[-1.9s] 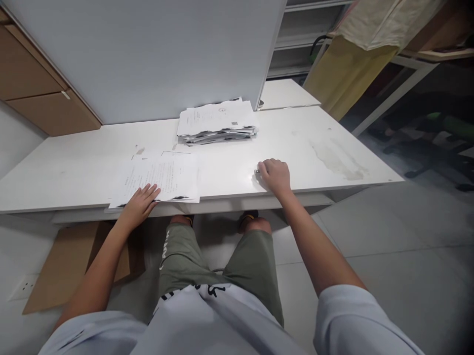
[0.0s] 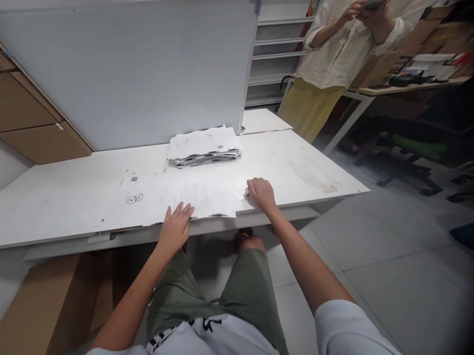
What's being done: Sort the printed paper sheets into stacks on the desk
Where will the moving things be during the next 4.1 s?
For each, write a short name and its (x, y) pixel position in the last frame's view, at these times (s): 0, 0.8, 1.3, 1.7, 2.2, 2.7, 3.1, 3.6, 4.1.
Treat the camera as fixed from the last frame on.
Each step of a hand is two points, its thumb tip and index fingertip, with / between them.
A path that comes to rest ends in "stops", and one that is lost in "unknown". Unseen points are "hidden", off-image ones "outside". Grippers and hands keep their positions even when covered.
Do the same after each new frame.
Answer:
printed text sheets with black edge marks: (197, 196) (211, 203) (210, 199) (212, 200) (211, 199) (153, 121) (205, 134) (203, 142) (203, 142)
printed sheets with two round stamps and QR code: (139, 198) (139, 198) (139, 198) (139, 198) (139, 198) (139, 198) (139, 198) (151, 200) (156, 199)
left hand: (186, 221)/(196, 208) (215, 225)/(219, 210) (214, 223)/(218, 210) (215, 224)/(219, 210) (209, 222)/(217, 210) (156, 149)/(157, 142) (209, 151)/(210, 145) (168, 198)/(168, 188) (158, 216)/(162, 217)

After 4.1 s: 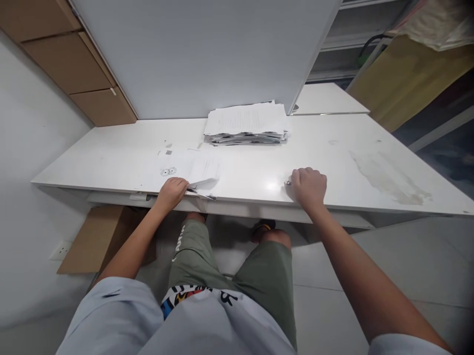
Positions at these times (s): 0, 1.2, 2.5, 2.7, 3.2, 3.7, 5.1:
printed sheets with two round stamps and QR code: (187, 170) (251, 190) (247, 180) (247, 177) (246, 184) (247, 181) (254, 184)
small beige stapler: (290, 181) (293, 176) (294, 158) (292, 159) (293, 162) (292, 161) (292, 166)
left hand: (189, 185)/(191, 187) (261, 221)/(269, 217) (259, 168)/(260, 157) (258, 168)/(259, 158) (258, 171)/(258, 160) (256, 173)/(257, 162) (259, 175)/(259, 164)
right hand: (297, 172)/(295, 180) (303, 162)/(300, 174) (301, 150)/(293, 154) (298, 153)/(292, 155) (303, 155)/(296, 154) (302, 152)/(298, 159) (301, 161)/(298, 162)

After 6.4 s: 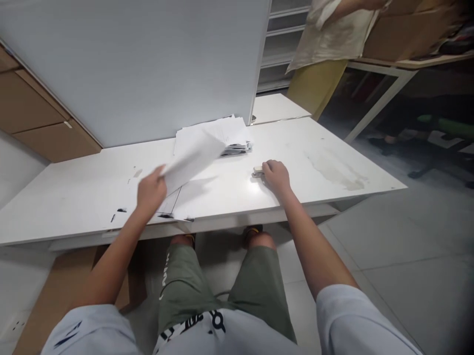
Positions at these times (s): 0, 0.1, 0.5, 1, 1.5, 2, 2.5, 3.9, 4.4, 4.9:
printed sheets with two round stamps and QR code: (193, 158) (158, 122) (214, 126) (211, 130) (208, 129) (207, 130) (205, 131) (210, 199) (202, 194) (206, 194)
left hand: (162, 179)/(168, 166) (141, 151)/(141, 135) (210, 139)/(213, 132) (215, 143)/(213, 138) (214, 143)/(210, 140) (213, 140)/(211, 138) (209, 142)/(209, 138) (205, 225)/(215, 210) (201, 217)/(206, 202) (201, 219)/(207, 205)

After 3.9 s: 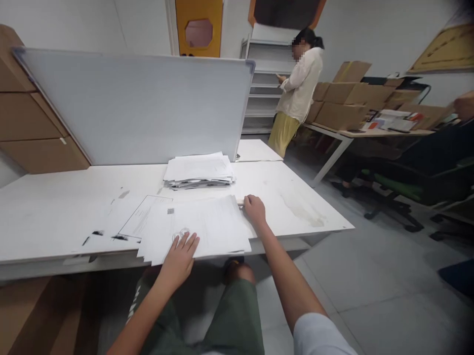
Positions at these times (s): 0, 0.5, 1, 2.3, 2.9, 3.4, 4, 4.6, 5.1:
printed sheets with two round stamps and QR code: (196, 227) (189, 221) (193, 222) (121, 230) (184, 235) (201, 178) (201, 195) (198, 208) (203, 221)
left hand: (188, 255)/(200, 239) (185, 245)/(192, 230) (185, 248)/(193, 233) (98, 265)/(115, 248) (168, 265)/(180, 244) (161, 196)/(147, 184) (170, 195)/(169, 190) (161, 207)/(163, 210) (168, 219)/(171, 218)
right hand: (247, 198)/(246, 205) (252, 198)/(251, 206) (251, 199)/(251, 206) (185, 244)/(182, 237) (221, 233)/(218, 232) (226, 195)/(228, 192) (233, 203)/(235, 196) (236, 202)/(238, 197) (247, 202)/(242, 198)

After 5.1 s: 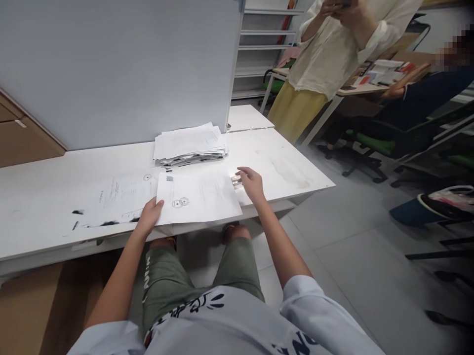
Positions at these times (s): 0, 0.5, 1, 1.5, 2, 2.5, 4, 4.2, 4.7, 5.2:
printed sheets with two round stamps and QR code: (199, 196) (203, 194) (206, 197) (207, 194) (183, 137) (186, 138) (182, 147) stops
printed sheets with round emblem cover page: (122, 194) (122, 194) (122, 194) (122, 194) (122, 194) (122, 194) (160, 213) (159, 214) (165, 220) (163, 227)
left hand: (165, 200)/(167, 198) (173, 202)/(171, 197) (177, 206)/(175, 201) (175, 200)/(174, 194) (156, 144)/(150, 141) (161, 149)/(156, 140) (142, 225)/(138, 212) (139, 223)/(139, 213) (134, 224)/(129, 214) (153, 234)/(155, 238)
right hand: (240, 173)/(235, 170) (241, 184)/(233, 175) (243, 185)/(234, 175) (243, 183)/(233, 179) (242, 181)/(237, 171) (240, 181)/(236, 170) (188, 225)/(188, 230) (191, 223)/(191, 229) (198, 233)/(200, 241) (204, 232)/(203, 242)

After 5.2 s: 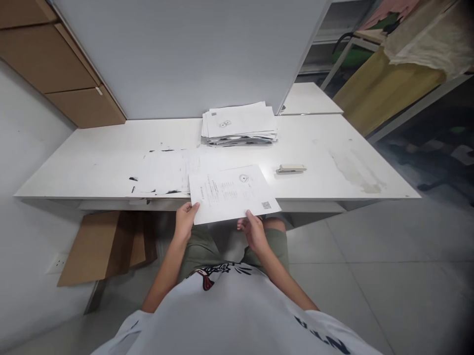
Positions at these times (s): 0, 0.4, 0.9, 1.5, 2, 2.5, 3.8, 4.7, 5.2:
printed sheets with round emblem cover page: (232, 193) (232, 177) (234, 178) (234, 189) (273, 197) (240, 207) (246, 171) (247, 180) (255, 180)
left hand: (198, 201)/(197, 205) (190, 197)/(193, 191) (174, 198)/(174, 186) (190, 212)/(188, 210) (207, 211)/(208, 210) (207, 210)/(209, 209) (201, 179)/(199, 174) (205, 187)/(202, 187) (211, 187)/(208, 187)
right hand: (246, 210)/(241, 218) (233, 195)/(225, 201) (231, 194)/(232, 199) (261, 205)/(254, 203) (294, 199)/(292, 207) (258, 206)/(258, 214) (269, 180)/(272, 174) (276, 189)/(275, 179) (283, 190)/(281, 179)

